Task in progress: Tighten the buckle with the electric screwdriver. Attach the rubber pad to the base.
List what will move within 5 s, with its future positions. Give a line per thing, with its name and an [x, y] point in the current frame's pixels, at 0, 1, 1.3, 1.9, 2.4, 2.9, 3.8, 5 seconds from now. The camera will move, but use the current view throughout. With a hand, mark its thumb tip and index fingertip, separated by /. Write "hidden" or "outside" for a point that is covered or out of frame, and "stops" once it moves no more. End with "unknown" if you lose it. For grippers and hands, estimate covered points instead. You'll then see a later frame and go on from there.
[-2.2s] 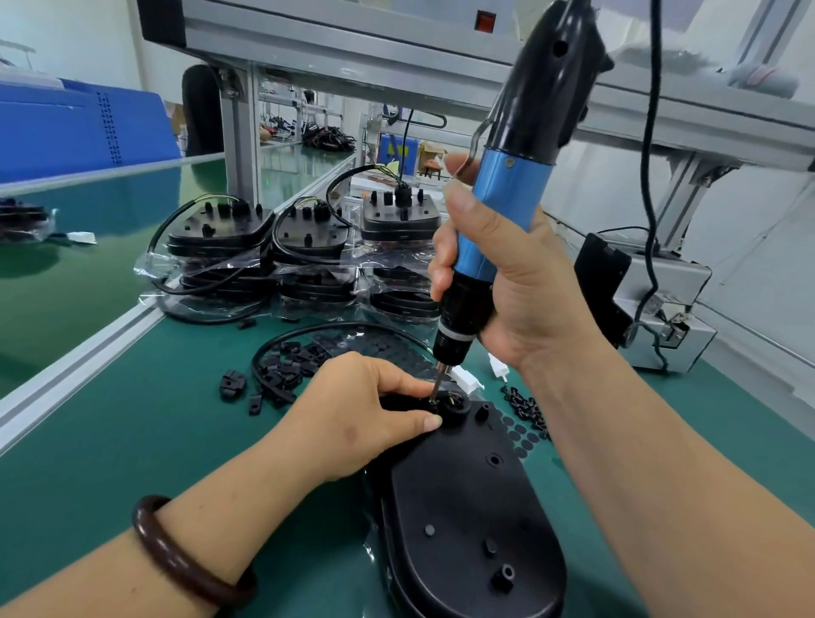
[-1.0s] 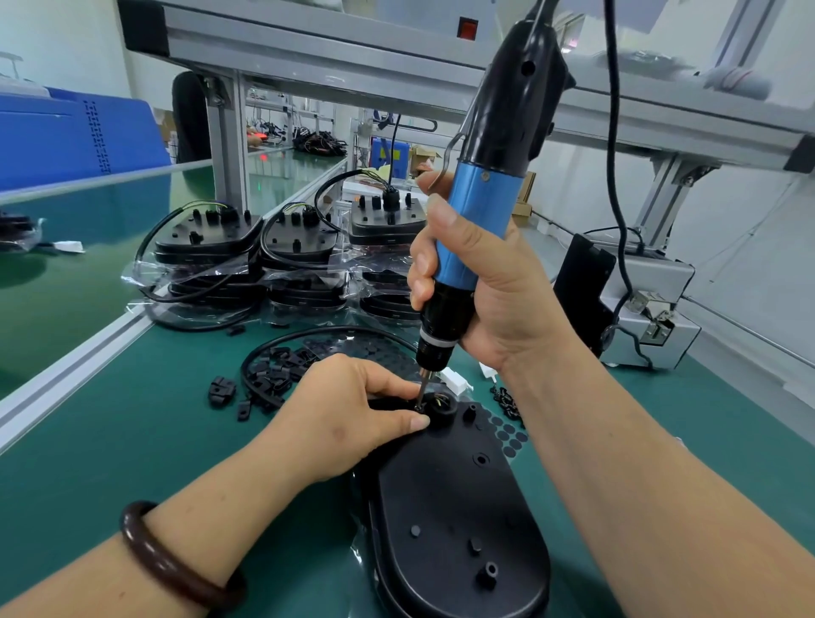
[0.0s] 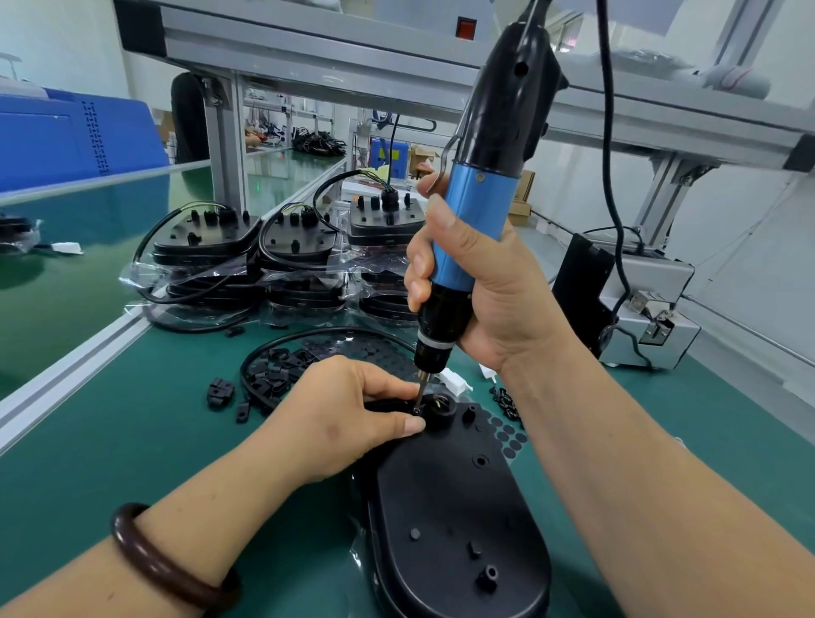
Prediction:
blue and black electric screwdriver: [478, 210] [492, 206] [501, 204] [635, 265] [652, 316] [656, 333] [703, 365] [703, 365]
black oval base with cable: [452, 510] [445, 505] [445, 504] [446, 496] [440, 495] [440, 494] [446, 498] [419, 483]
clear sheet of black rubber pads: [502, 431] [502, 431] [502, 431] [502, 431] [502, 431] [502, 431] [502, 431] [414, 382]
left hand: [424, 424]/[428, 392] [433, 416]/[434, 396] [433, 411]/[436, 391] [439, 410]/[438, 393] [439, 414]/[443, 399] [440, 414]/[443, 396] [437, 415]/[439, 398] [387, 363]/[392, 358]
right hand: [416, 211]/[420, 207] [449, 196]/[427, 187] [467, 187]/[442, 183] [620, 224]/[590, 250] [648, 277]/[606, 297] [670, 282]/[620, 321] [537, 301]/[524, 278] [429, 334]/[429, 363]

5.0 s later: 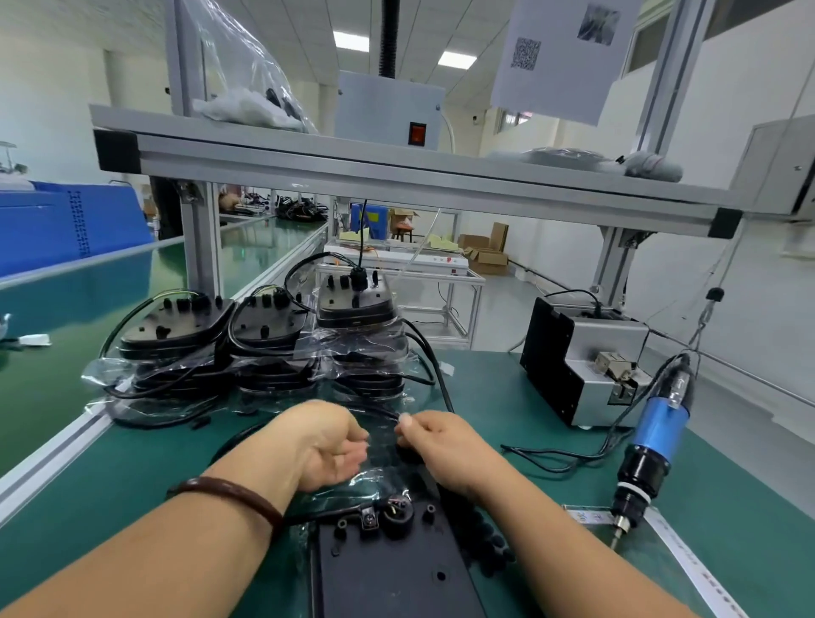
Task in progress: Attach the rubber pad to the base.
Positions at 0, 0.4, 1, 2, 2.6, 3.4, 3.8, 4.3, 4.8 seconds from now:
clear sheet of black rubber pads: [386, 465] [387, 469] [392, 464] [389, 465] [401, 471] [428, 558] stops
small round black rubber pad: hidden hidden hidden hidden hidden [386, 400] [394, 402] [420, 449] [447, 561]
left hand: [356, 447]/[362, 442] [370, 463]/[363, 419] [389, 440]/[370, 400] [375, 444]/[350, 406] [371, 428]/[374, 388] [369, 405]/[374, 384] [369, 404]/[373, 379] [392, 450]/[408, 419] [395, 550]/[403, 509]
right hand: [397, 415]/[400, 443] [390, 441]/[385, 446] [390, 435]/[385, 443] [399, 430]/[397, 445] [404, 416]/[391, 432] [393, 396]/[380, 403] [397, 394]/[398, 407] [416, 458]/[427, 462] [443, 560]/[457, 571]

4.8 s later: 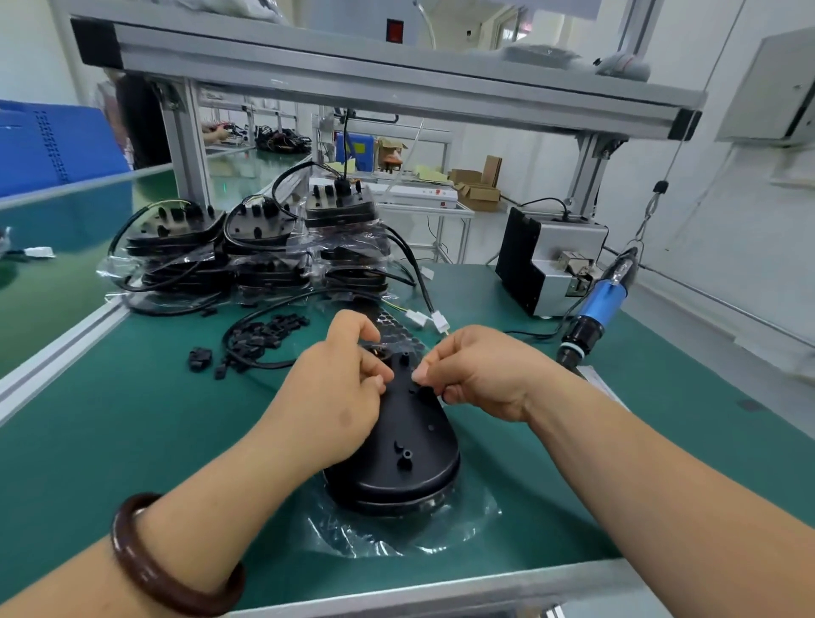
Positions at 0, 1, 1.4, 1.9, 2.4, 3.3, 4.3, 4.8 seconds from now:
left hand: [375, 374]/[380, 339] [366, 395]/[392, 382] [362, 404]/[395, 388] [350, 396]/[375, 376] [362, 413]/[388, 397] [359, 410]/[387, 393] [377, 418]/[401, 396] unknown
right hand: [413, 384]/[422, 383] [419, 389]/[416, 393] [413, 386]/[424, 391] [417, 370]/[419, 391] [419, 379]/[419, 391] [439, 358]/[440, 370] [420, 295]/[419, 296] unknown

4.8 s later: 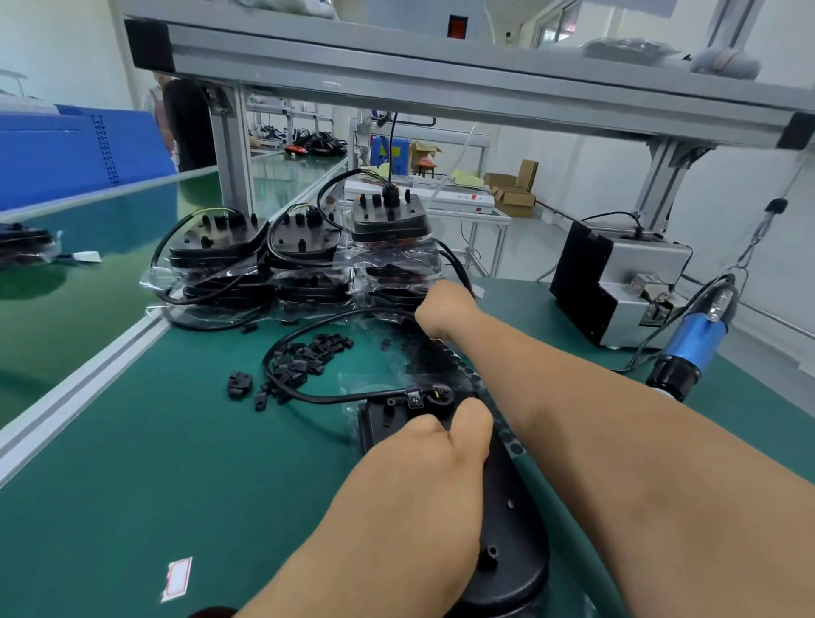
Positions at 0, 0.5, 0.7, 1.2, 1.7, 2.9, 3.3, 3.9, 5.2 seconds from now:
black oval base with cable: [471, 499] [471, 499] [471, 499] [471, 499] [444, 472] [439, 483] [422, 448] [155, 386] outside

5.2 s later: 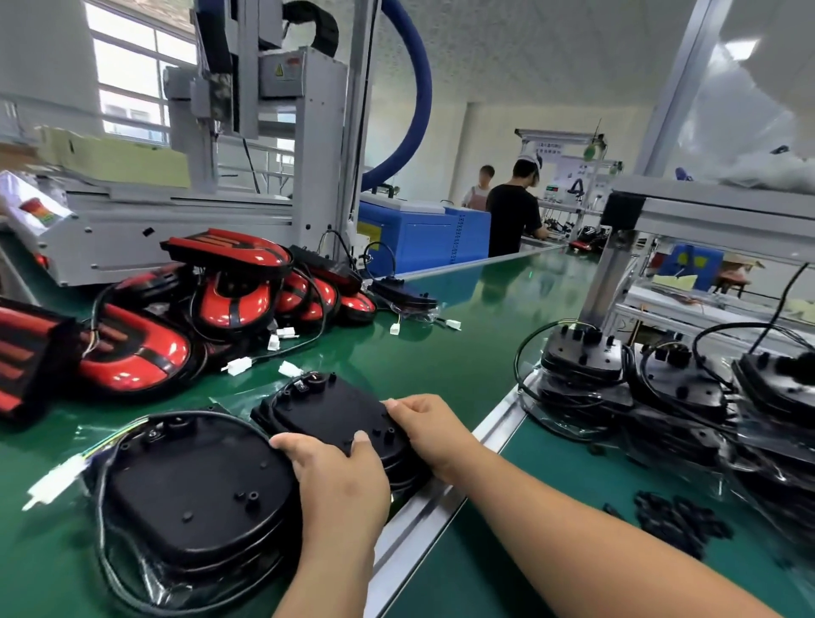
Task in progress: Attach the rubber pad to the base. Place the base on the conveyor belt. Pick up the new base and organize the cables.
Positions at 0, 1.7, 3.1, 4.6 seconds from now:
black oval base with cable: [783, 382] [810, 394] outside outside
left hand: [356, 426]/[271, 428] [767, 383]/[747, 378] unknown
right hand: [386, 401]/[379, 435] outside outside outside

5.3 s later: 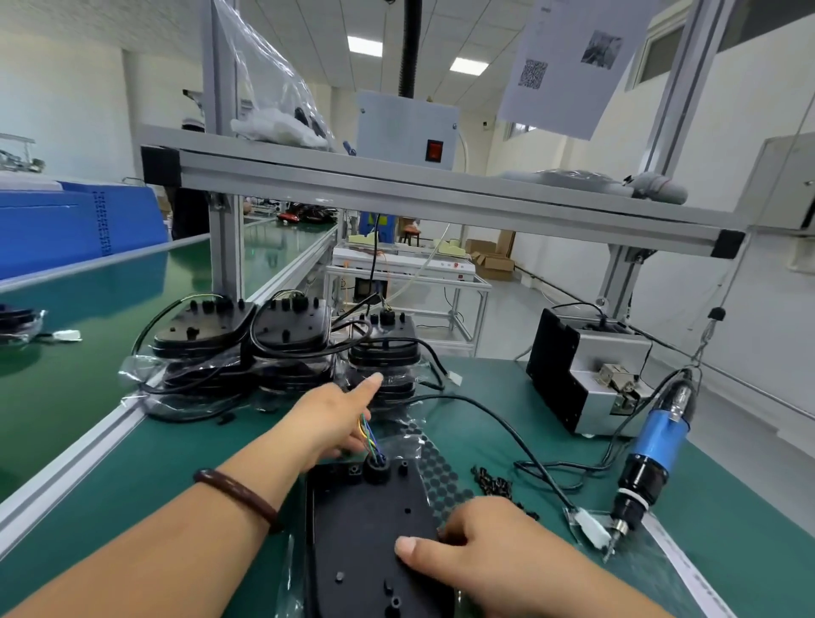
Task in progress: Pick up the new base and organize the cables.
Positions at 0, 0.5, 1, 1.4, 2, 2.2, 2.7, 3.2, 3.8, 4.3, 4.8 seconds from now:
black oval base with cable: [376, 548] [368, 535] [389, 520] [390, 529] [388, 469] stops
left hand: [376, 368]/[368, 420] [370, 313]/[367, 366] [379, 393]/[402, 395] [397, 423]/[416, 434] [488, 177]/[481, 132] [471, 157]/[473, 144] [386, 189]/[380, 200] [410, 228]/[400, 234] [344, 305]/[320, 292] [356, 332]/[383, 343] [394, 334]/[409, 360]
right hand: [391, 536]/[461, 571] [487, 404]/[494, 416] [617, 280]/[608, 286] [648, 295]/[660, 295] [528, 160]/[505, 180] [468, 188]/[462, 194] [526, 220]/[515, 237] [581, 232]/[569, 248] [570, 279]/[563, 270] [529, 350]/[528, 342] [414, 323]/[403, 330]

